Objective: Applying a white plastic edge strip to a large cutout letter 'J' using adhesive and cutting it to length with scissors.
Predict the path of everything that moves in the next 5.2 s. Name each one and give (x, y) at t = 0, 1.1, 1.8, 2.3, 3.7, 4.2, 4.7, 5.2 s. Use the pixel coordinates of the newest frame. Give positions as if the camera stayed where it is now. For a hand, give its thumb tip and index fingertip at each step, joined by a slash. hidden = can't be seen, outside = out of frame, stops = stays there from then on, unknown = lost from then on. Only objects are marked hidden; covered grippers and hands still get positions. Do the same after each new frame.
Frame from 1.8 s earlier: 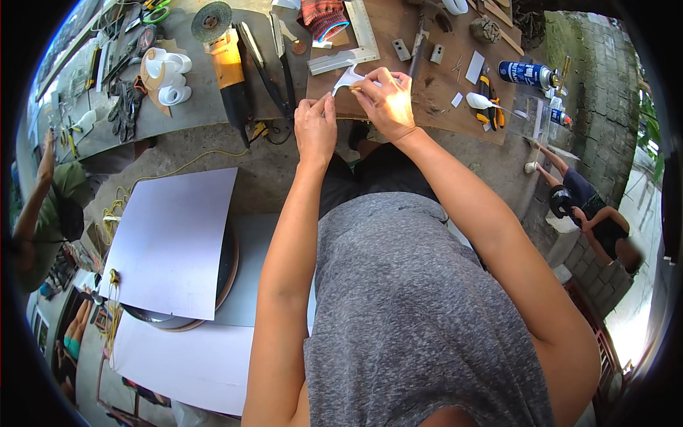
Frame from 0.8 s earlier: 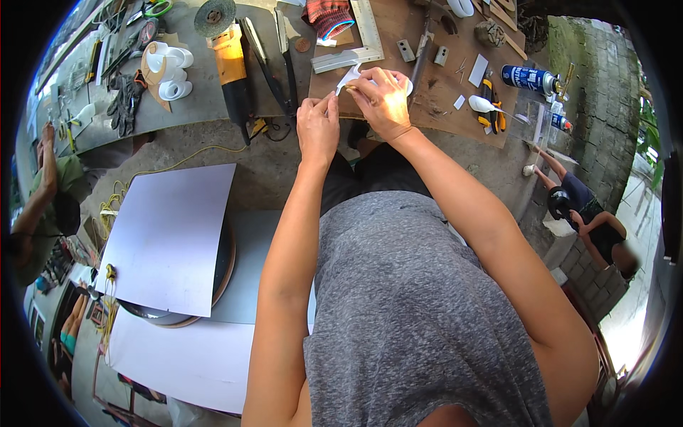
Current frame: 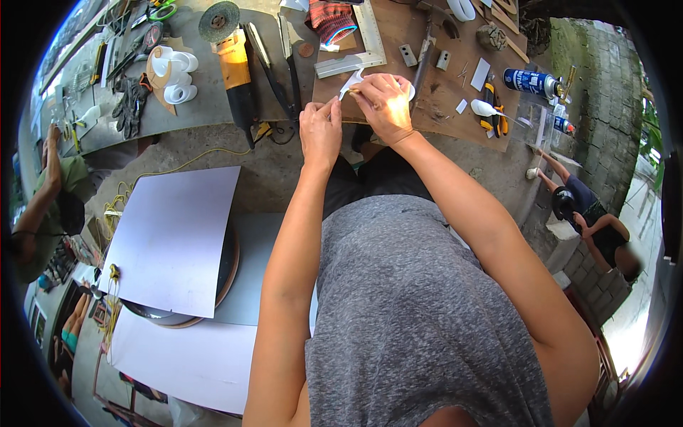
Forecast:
short yellow pencil: (354, 92) (363, 95) (363, 96) (363, 95) (363, 97) (363, 96) (371, 100) (368, 99)
left hand: (338, 102)/(336, 98) (338, 102)/(335, 99) (336, 103)/(333, 100) (335, 107)/(332, 97) (335, 111)/(334, 94) (337, 103)/(335, 95) (337, 103)/(334, 97) (335, 107)/(319, 102)
right hand: (355, 96)/(355, 90) (364, 100)/(364, 93) (365, 100)/(364, 94) (365, 100)/(365, 94) (364, 99)/(364, 92) (364, 100)/(365, 95) stops

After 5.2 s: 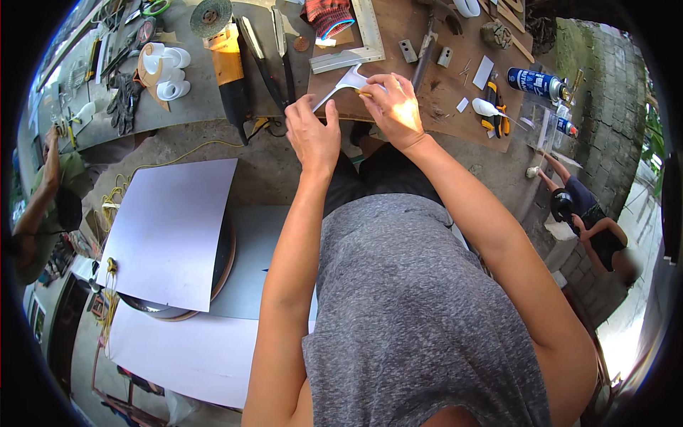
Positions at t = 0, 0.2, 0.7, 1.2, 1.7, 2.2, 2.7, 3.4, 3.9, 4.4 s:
short yellow pencil: (365, 95) (363, 94) (369, 94) (374, 95) (376, 95) (376, 97) (378, 92) (358, 79) (354, 78) (350, 77)
left hand: (331, 103)/(314, 97) (348, 115)/(338, 114) (360, 94)/(359, 91) (365, 91)/(362, 86) stops
right hand: (365, 99)/(365, 92) (366, 99)/(366, 92) (369, 101)/(366, 91) (374, 100)/(371, 89) (377, 101)/(376, 92) (375, 102)/(376, 93) (381, 98)/(379, 89) (361, 82)/(353, 76) stops

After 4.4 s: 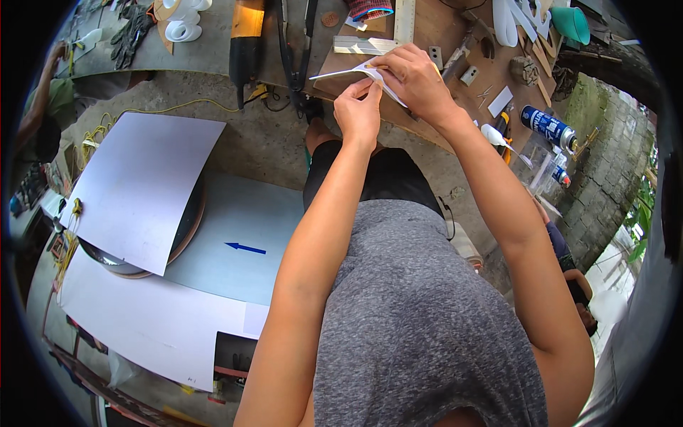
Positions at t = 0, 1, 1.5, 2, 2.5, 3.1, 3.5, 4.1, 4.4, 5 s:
white cutout letter J with edge strip: (377, 78) (387, 83) (383, 85) (374, 89) stops
short yellow pencil: (371, 66) (411, 68) (438, 100) (454, 90) stops
small white glue bottle with thin nozzle: (492, 135) (492, 135) (492, 135) (492, 135) (492, 135) (489, 132) (444, 125) (427, 117) stops
left hand: (378, 82)/(372, 82) (376, 83)/(369, 82) (375, 82)/(364, 83) (365, 87)/(356, 87) stops
right hand: (381, 72)/(376, 65) (417, 76)/(416, 66) (442, 95)/(446, 94) (447, 148)/(456, 144) (479, 147)/(502, 142) (480, 137)/(491, 112) (443, 139)/(451, 116) (428, 133)/(435, 112) (422, 137)/(430, 116) (424, 131)/(429, 115)

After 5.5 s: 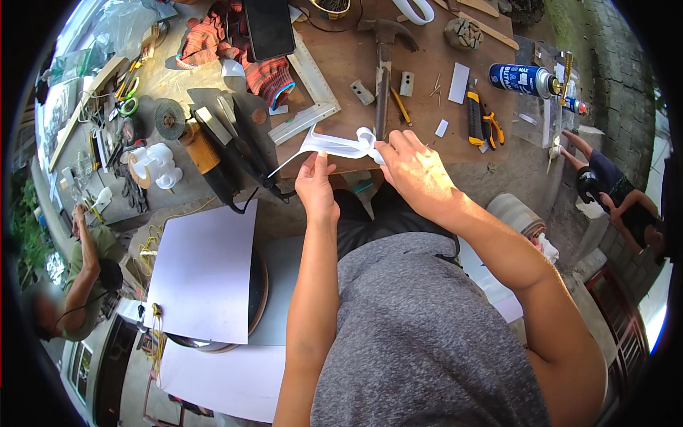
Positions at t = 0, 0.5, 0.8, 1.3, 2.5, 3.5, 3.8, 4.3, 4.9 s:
white cutout letter J with edge strip: (335, 145) (336, 145) (336, 144) (338, 138) (330, 132) stops
small white glue bottle with thin nozzle: (377, 156) (386, 156) (448, 149) (437, 80) (430, 79) stops
left hand: (322, 151)/(321, 150) (322, 151)/(321, 150) (321, 149)/(322, 149) (325, 143)/(324, 143) (335, 141)/(336, 142) (300, 160)/(296, 150) (303, 162)/(301, 148) (307, 160)/(301, 148) (299, 155)/(300, 150)
right hand: (391, 167)/(386, 150) (400, 166)/(394, 148) (446, 160)/(444, 135) (435, 84)/(444, 71) (341, 143)/(347, 132) stops

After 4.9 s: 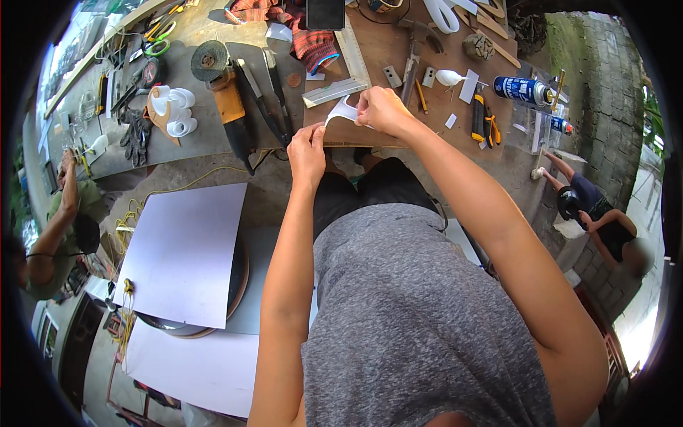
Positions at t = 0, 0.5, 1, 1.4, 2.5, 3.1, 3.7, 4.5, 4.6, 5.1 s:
white cutout letter J with edge strip: (347, 111) (343, 110) (344, 110) (344, 110) (353, 113) (359, 115) (361, 115) (341, 104) stops
short yellow pencil: (420, 96) (420, 96) (420, 96) (420, 96) (420, 96) (418, 87) (420, 95) (338, 117) stops
right hand: (359, 122)/(364, 114) (357, 122)/(355, 114) (356, 122)/(357, 117) (356, 120)/(357, 115) (368, 111)/(370, 104) (418, 99)/(423, 92) (418, 110)/(418, 106) (341, 121)/(340, 115) stops

